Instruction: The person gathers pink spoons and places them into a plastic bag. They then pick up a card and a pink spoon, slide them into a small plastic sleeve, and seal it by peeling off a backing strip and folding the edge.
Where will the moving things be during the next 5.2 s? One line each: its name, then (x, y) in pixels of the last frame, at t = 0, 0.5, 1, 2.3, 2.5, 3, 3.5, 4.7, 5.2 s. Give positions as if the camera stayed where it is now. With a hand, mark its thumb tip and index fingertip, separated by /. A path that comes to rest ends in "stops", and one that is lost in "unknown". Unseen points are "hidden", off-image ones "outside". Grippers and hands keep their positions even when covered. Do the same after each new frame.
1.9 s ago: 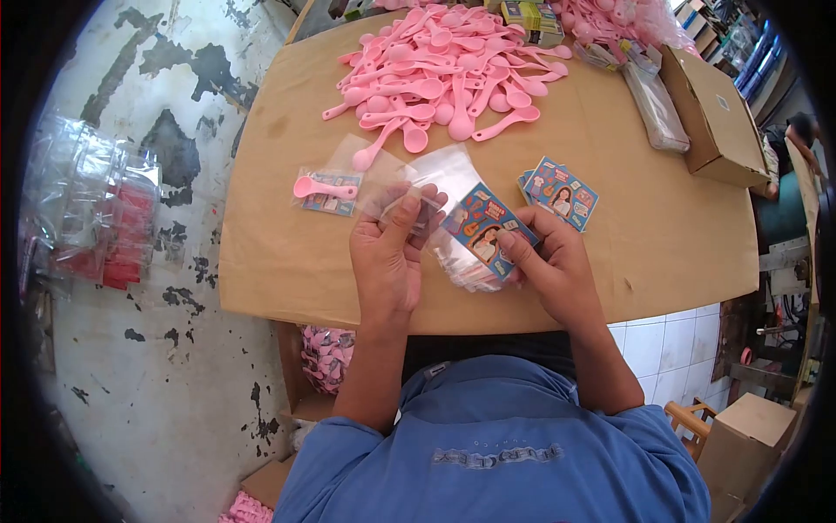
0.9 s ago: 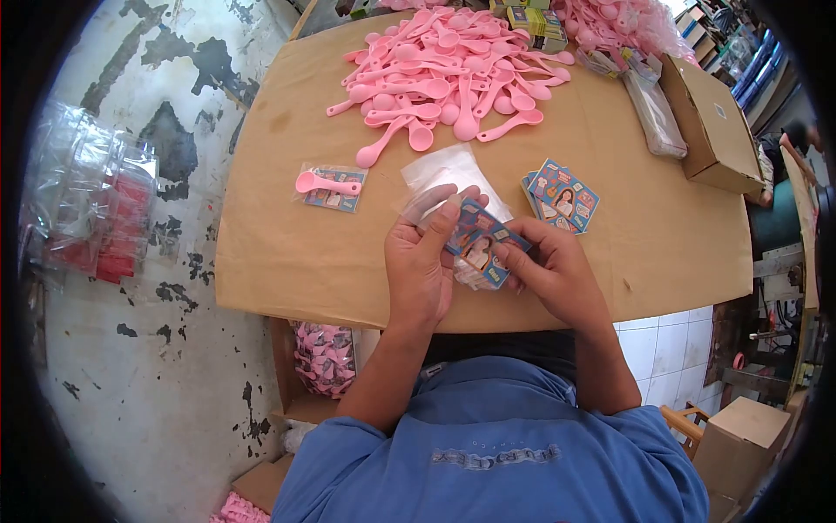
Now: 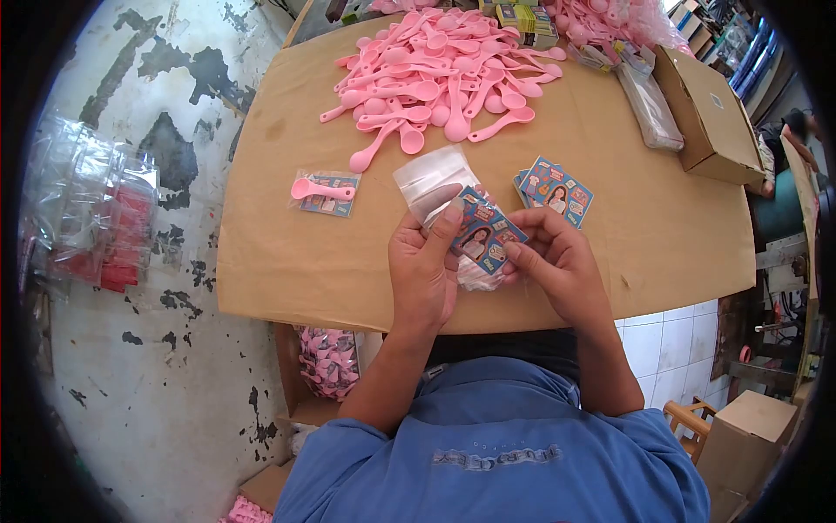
blue picture card: (483, 230) (458, 231) (457, 236) (350, 229) (344, 217) (415, 224) (424, 226) (483, 281) (494, 289)
clear plastic sleeve: (447, 217) (440, 218) (454, 235) (353, 232) (347, 220) (421, 227) (426, 230) (484, 271) (495, 277)
pink plastic spoon: (504, 122) (504, 122) (504, 122) (525, 127) (505, 193) (428, 230) (416, 217) (468, 325) hidden
left hand: (448, 208)/(454, 187) (458, 219)/(446, 176) (433, 207)/(417, 152) (307, 214)/(328, 187) (291, 214)/(313, 181) (370, 206)/(400, 171) (400, 197)/(426, 171) (491, 252)/(478, 200) (504, 272)/(493, 209)
right hand: (511, 238)/(508, 224) (489, 235)/(481, 224) (482, 257)/(494, 252) (539, 119)/(535, 101) (564, 202)/(573, 198) (486, 264)/(501, 251) (494, 283)/(486, 269) (516, 229)/(518, 204) (519, 219)/(522, 204)

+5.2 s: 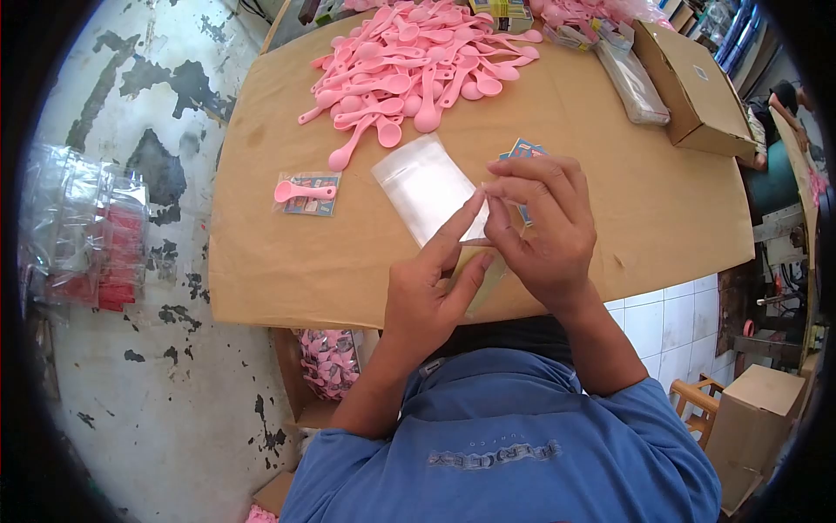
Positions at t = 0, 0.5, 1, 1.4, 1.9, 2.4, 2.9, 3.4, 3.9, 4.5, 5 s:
blue picture card: (481, 277) (474, 269) (481, 268) (460, 247) (471, 242) (473, 262) (470, 247) (304, 189) stops
clear plastic sleeve: (481, 264) (475, 258) (480, 258) (460, 243) (471, 242) (473, 265) (470, 250) (301, 189) stops
pink plastic spoon: hidden hidden hidden (458, 282) (475, 277) (475, 305) (379, 243) (294, 186) stops
blue picture card: (525, 154) (525, 154) (525, 154) (525, 154) (525, 154) (525, 154) (525, 154) (525, 154) (554, 151) (422, 232) (455, 199)
clear plastic sleeve: hidden hidden hidden hidden hidden hidden hidden (439, 205) (431, 202) (345, 208) (397, 203)
left hand: (487, 259)/(470, 194) (476, 240)/(457, 179) (478, 252)/(461, 192) (450, 219)/(450, 196) (436, 228)/(438, 201) (427, 243)/(433, 233) (459, 258)/(461, 215) (361, 213)/(345, 201) (404, 209)/(401, 213) (339, 210)/(336, 194) (391, 205)/(389, 183)
right hand: (497, 202)/(498, 186) (515, 196)/(513, 175) (503, 187)/(503, 172) (566, 195)/(559, 177) (490, 208)/(479, 199) (513, 228)/(503, 235) (492, 237)/(508, 215) (561, 171)/(579, 157) (572, 158)/(574, 168) (461, 235)/(463, 231) (488, 214)/(479, 213)

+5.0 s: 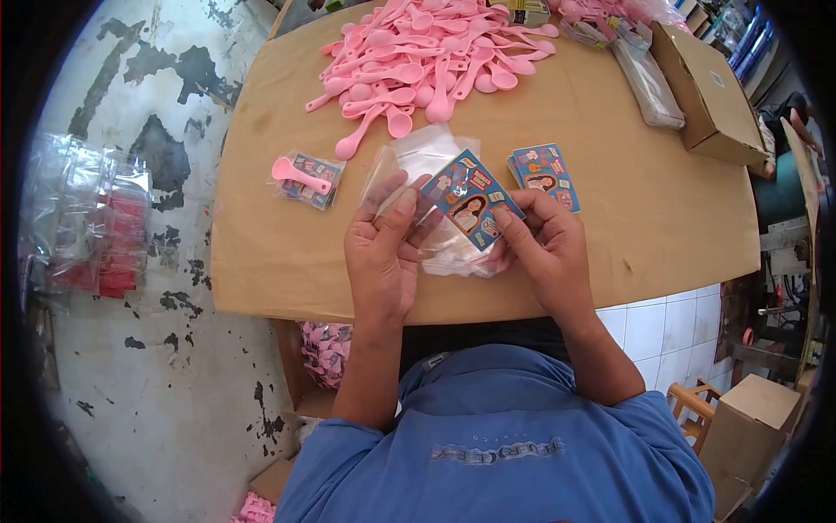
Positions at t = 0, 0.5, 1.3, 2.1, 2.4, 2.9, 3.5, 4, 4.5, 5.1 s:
blue picture card: (472, 200) (437, 210) (397, 232) (352, 260) (344, 263) (361, 256) (370, 242) (374, 242) (378, 246) (356, 260)
clear plastic sleeve: (408, 199) (436, 211) (418, 229) (401, 244) (372, 250) (372, 256) (383, 247) (393, 249) (392, 253) (366, 259)
bunch of pink spoons: (526, 43) (526, 43) (526, 43) (526, 43) (526, 43) (518, 45) (509, 74) (503, 78) (504, 77) (524, 99)
left hand: (400, 200)/(399, 176) (430, 210)/(425, 182) (396, 200)/(373, 146) (388, 215)/(393, 166) (360, 212)/(375, 179) (349, 220)/(366, 199) (345, 217)/(366, 194) (335, 216)/(361, 192) (334, 217)/(359, 194) (336, 222)/(356, 201)
right hand: (501, 214)/(492, 211) (486, 217)/(484, 205) (462, 238)/(463, 223) (434, 250)/(462, 243) (435, 273)/(437, 246) (491, 55)/(493, 22) (504, 73)/(509, 45) (507, 72)/(512, 45) (508, 73)/(510, 46) (560, 118)/(568, 91)

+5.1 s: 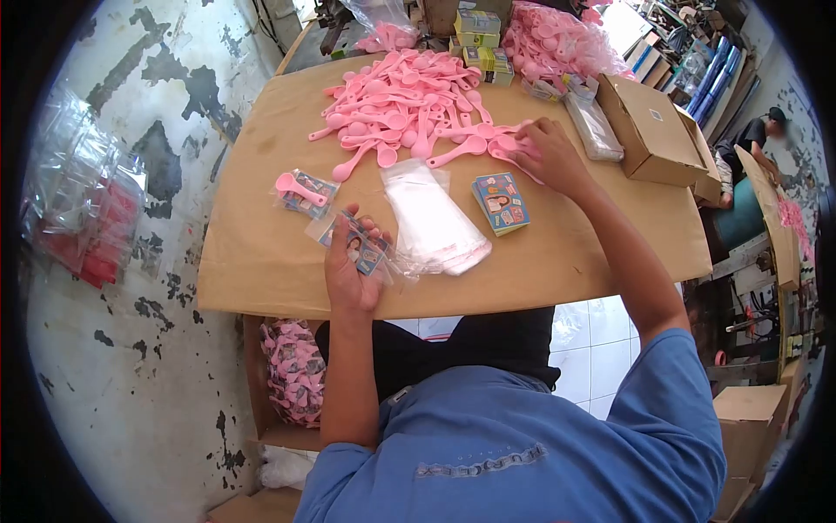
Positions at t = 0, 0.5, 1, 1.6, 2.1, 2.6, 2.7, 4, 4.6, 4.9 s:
blue picture card: (353, 243) (354, 247) (340, 218) (406, 227) (404, 233) (443, 259) (438, 260) (443, 251) (446, 264) (417, 263)
clear plastic sleeve: (358, 248) (360, 250) (342, 219) (410, 231) (413, 242) (442, 247) (440, 245) (443, 248) (446, 266) (417, 263)
pink plastic spoon: hidden (514, 161) (471, 242) (399, 217) (401, 221) (443, 295) (434, 295) hidden hidden (405, 243)
left hand: (335, 220)/(351, 207) (336, 222)/(354, 209) (303, 199)/(324, 179) (376, 198)/(403, 181) (391, 194)/(422, 183) (442, 226)/(440, 199) (440, 229)/(432, 199) (425, 232)/(424, 216) (413, 248)/(412, 235) (388, 255)/(368, 219)
right hand: (514, 153)/(521, 133) (534, 169)/(533, 159) (491, 249)/(490, 242) (444, 247)/(453, 218) (464, 236)/(445, 229) (456, 239)/(458, 201) (471, 217)/(481, 187) (464, 219)/(455, 212) (475, 249)/(466, 247) (466, 247)/(474, 235)

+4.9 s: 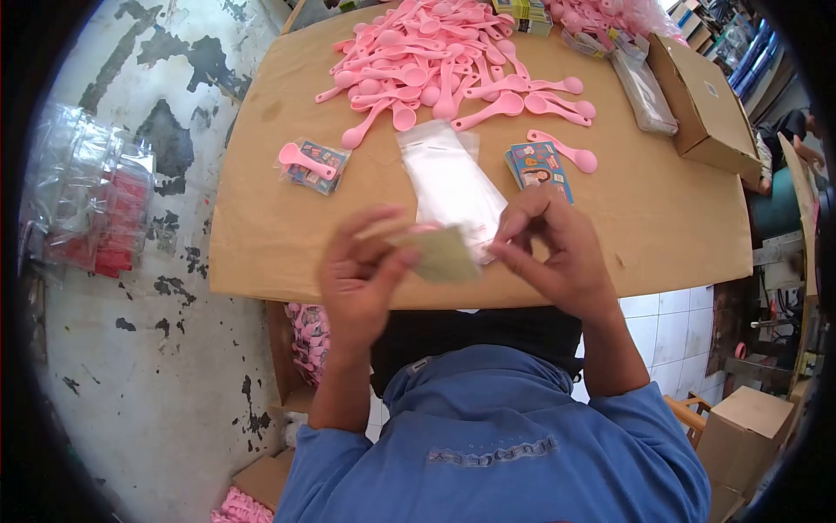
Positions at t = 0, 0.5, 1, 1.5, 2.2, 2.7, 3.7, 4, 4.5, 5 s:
blue picture card: (438, 254) (317, 188) stops
clear plastic sleeve: (438, 254) (308, 189) stops
pink plastic spoon: (423, 229) (307, 184) stops
blue picture card: (539, 170) (542, 175) (577, 142) (476, 216) (472, 223) (488, 200) (490, 208) (472, 234) (444, 199) (436, 235)
clear plastic sleeve: hidden (456, 191) (411, 177) (370, 180) (426, 205) (415, 200) (424, 200) (446, 210) (441, 197) (434, 226)
left hand: (401, 249)/(375, 206) (407, 214)/(390, 207) (397, 187)/(401, 189) (379, 191)/(378, 168) (416, 190)/(418, 166) (417, 193)/(415, 167) (426, 195)/(421, 166) (441, 201)/(442, 174) (454, 210)/(456, 184) (413, 193)/(379, 136)
right hand: (495, 246)/(507, 231) (547, 180)/(569, 186) (592, 150)/(586, 148) (502, 222)/(498, 214) (506, 221)/(502, 214) (517, 210)/(510, 205) (509, 220)/(505, 216) (496, 235)/(492, 227) (487, 214)/(488, 206) (463, 241)/(464, 238)

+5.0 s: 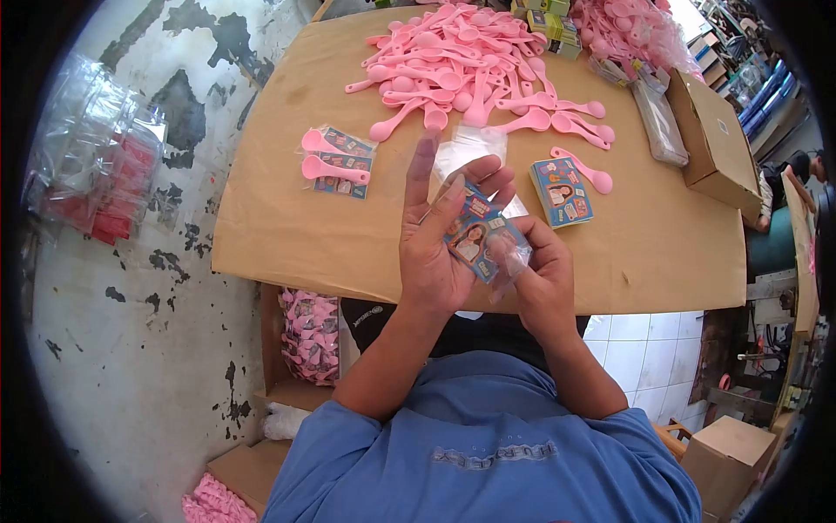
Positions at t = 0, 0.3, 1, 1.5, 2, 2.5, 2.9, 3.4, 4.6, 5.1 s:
blue picture card: (475, 233) (465, 217) (400, 209) (369, 201) (390, 199) (442, 206) (449, 210) (446, 211) (480, 226) (512, 249)
clear plastic sleeve: (468, 225) (472, 224) (409, 215) (377, 204) (395, 202) (449, 212) (463, 218) (460, 219) (488, 243) (513, 238)
pink plastic spoon: (584, 169) (584, 169) (581, 162) (611, 165) (465, 221) (438, 200) (441, 201) (438, 199) (475, 208) (503, 288)
left hand: (455, 190)/(423, 131) (463, 192)/(459, 145) (380, 175)/(385, 152) (334, 177)/(347, 154) (350, 185)/(365, 146) (405, 177)/(429, 147) (427, 177)/(452, 151) (424, 177)/(448, 145) (474, 179)/(505, 164) (512, 221)/(515, 188)
right hand: (495, 243)/(493, 240) (482, 238)/(501, 241) (588, 168)/(578, 144) (634, 161)/(631, 138) (521, 218)/(505, 204) (492, 246)/(505, 226) (491, 251)/(506, 210) (499, 243)/(497, 231) (516, 242)/(489, 235) (528, 238)/(533, 188)

